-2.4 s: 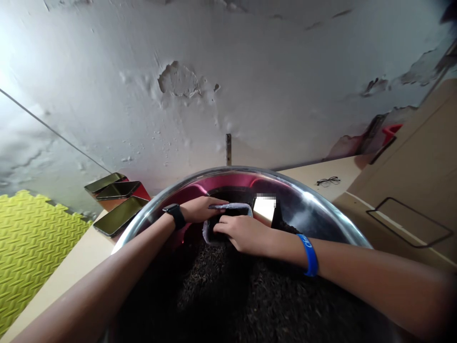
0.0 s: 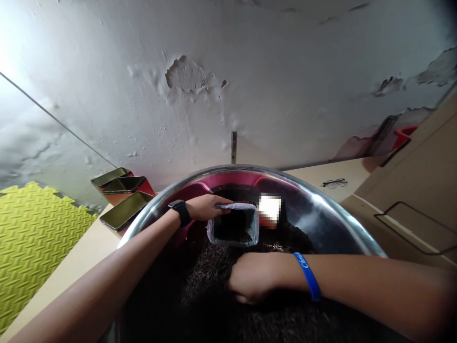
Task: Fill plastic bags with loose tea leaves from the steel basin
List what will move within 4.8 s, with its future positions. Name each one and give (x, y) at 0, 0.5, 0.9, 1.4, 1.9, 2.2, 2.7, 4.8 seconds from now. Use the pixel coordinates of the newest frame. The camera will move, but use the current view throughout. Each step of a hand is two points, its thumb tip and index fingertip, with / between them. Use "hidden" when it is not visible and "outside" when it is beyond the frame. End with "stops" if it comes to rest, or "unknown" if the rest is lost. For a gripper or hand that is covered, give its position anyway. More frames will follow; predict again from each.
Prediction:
left hand: (230, 211)/(237, 203) (229, 214)/(236, 204) (223, 215)/(234, 205) (221, 216)/(233, 205) (223, 216)/(233, 205) (222, 216)/(234, 206) (222, 216)/(234, 206) (223, 223)/(232, 205)
right hand: (239, 300)/(244, 294) (240, 307)/(241, 294) (240, 308)/(237, 294) (242, 312)/(238, 297) (243, 313)/(245, 301) (244, 312)/(244, 300) (245, 307)/(246, 299) (243, 298)/(240, 296)

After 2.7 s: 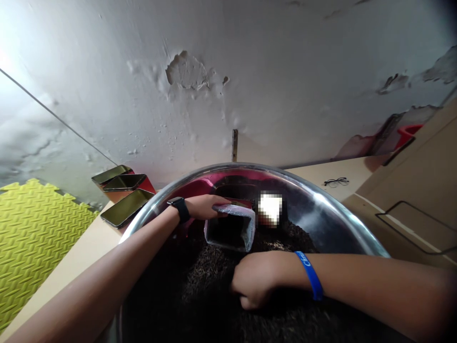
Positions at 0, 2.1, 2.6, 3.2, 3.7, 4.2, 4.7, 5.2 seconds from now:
right hand: (246, 305)/(246, 297) (244, 296)/(241, 293) (242, 294)/(236, 292) (235, 333)/(214, 299) (217, 287)/(220, 277) (222, 289)/(216, 279) outside/(231, 309) (225, 263)/(224, 257)

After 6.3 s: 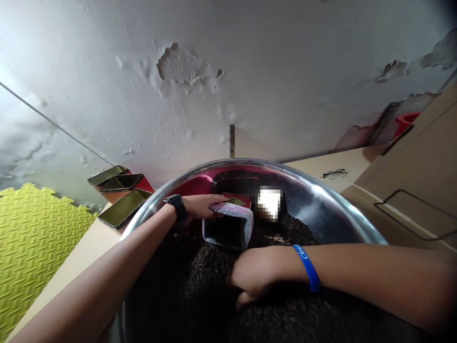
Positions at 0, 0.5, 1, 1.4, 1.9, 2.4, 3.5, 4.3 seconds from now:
rectangular tin lined with a plastic bag: (228, 224) (228, 221) (229, 222) (229, 221) (226, 205) (225, 200) (231, 214) (231, 214)
left hand: (222, 218)/(230, 198) (219, 214)/(231, 198) (219, 211)/(232, 198) (222, 211)/(232, 198) (217, 192)/(208, 200) (215, 187)/(210, 193) (226, 198)/(216, 202) (226, 198)/(217, 202)
right hand: (239, 313)/(243, 290) (212, 262)/(217, 250) (223, 312)/(218, 288) outside/(223, 319) (243, 335)/(226, 306) (231, 315)/(222, 291) (218, 279)/(221, 266) (215, 294)/(222, 283)

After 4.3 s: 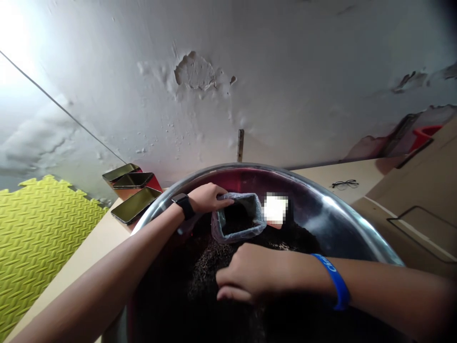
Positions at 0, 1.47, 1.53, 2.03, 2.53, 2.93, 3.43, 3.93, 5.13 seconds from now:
right hand: (221, 297)/(228, 288) (231, 298)/(234, 287) (226, 277)/(229, 271) (234, 230)/(235, 228) unknown

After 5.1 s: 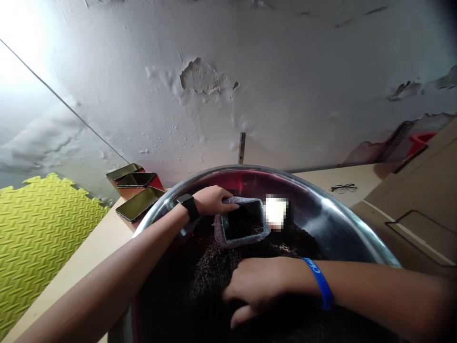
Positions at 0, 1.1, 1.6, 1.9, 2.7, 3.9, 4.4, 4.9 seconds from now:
right hand: (238, 331)/(235, 308) (223, 283)/(226, 278) (243, 315)/(234, 293) (240, 319)/(237, 303) (236, 311)/(239, 300) (235, 313)/(220, 269) (239, 276)/(235, 260) outside/(231, 306)

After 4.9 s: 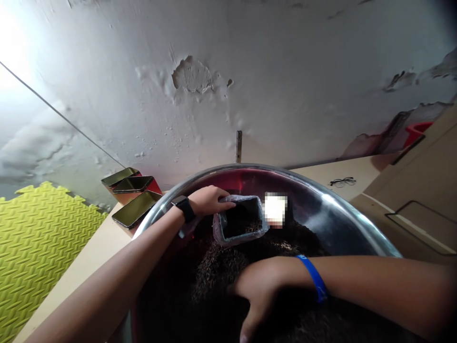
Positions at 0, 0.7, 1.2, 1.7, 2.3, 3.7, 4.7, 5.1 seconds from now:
right hand: outside/(234, 309) (234, 226)/(234, 224) (245, 336)/(229, 299) outside/(236, 316) (226, 233)/(234, 229) (234, 235)/(239, 222) (230, 278)/(231, 270) outside/(243, 338)

